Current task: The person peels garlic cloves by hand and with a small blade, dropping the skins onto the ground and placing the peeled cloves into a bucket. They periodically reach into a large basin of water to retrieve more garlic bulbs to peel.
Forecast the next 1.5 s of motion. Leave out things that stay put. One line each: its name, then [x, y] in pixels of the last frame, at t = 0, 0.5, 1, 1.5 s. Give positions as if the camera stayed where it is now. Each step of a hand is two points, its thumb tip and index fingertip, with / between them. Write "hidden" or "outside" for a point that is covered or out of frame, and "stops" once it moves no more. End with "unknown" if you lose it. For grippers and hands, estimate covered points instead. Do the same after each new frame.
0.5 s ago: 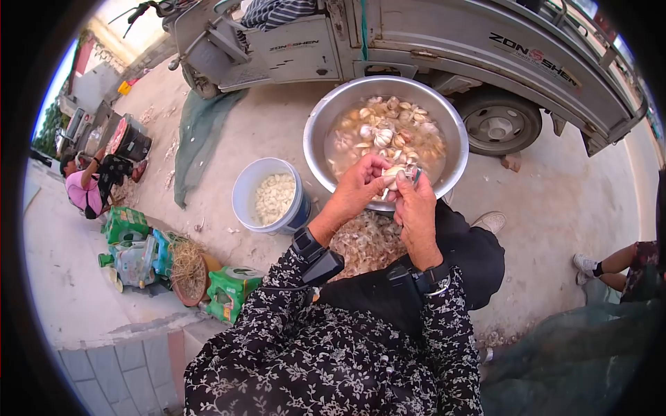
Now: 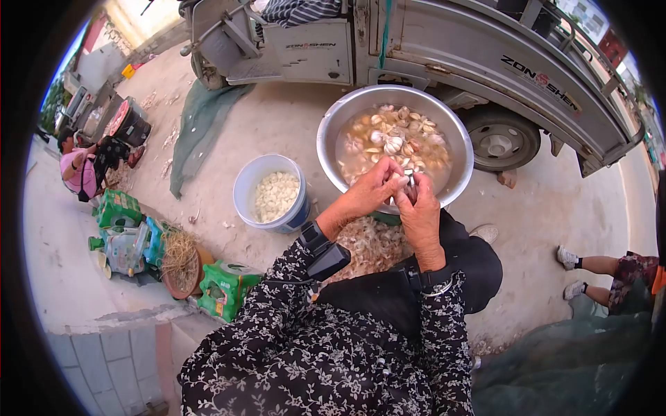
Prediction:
small metal blade: [412, 183] [431, 177] stops
left hand: [402, 179]/[399, 178] [391, 167]/[399, 169] [394, 168]/[395, 166] [401, 176]/[403, 166]
right hand: [397, 186]/[409, 175] [416, 180]/[416, 175] stops

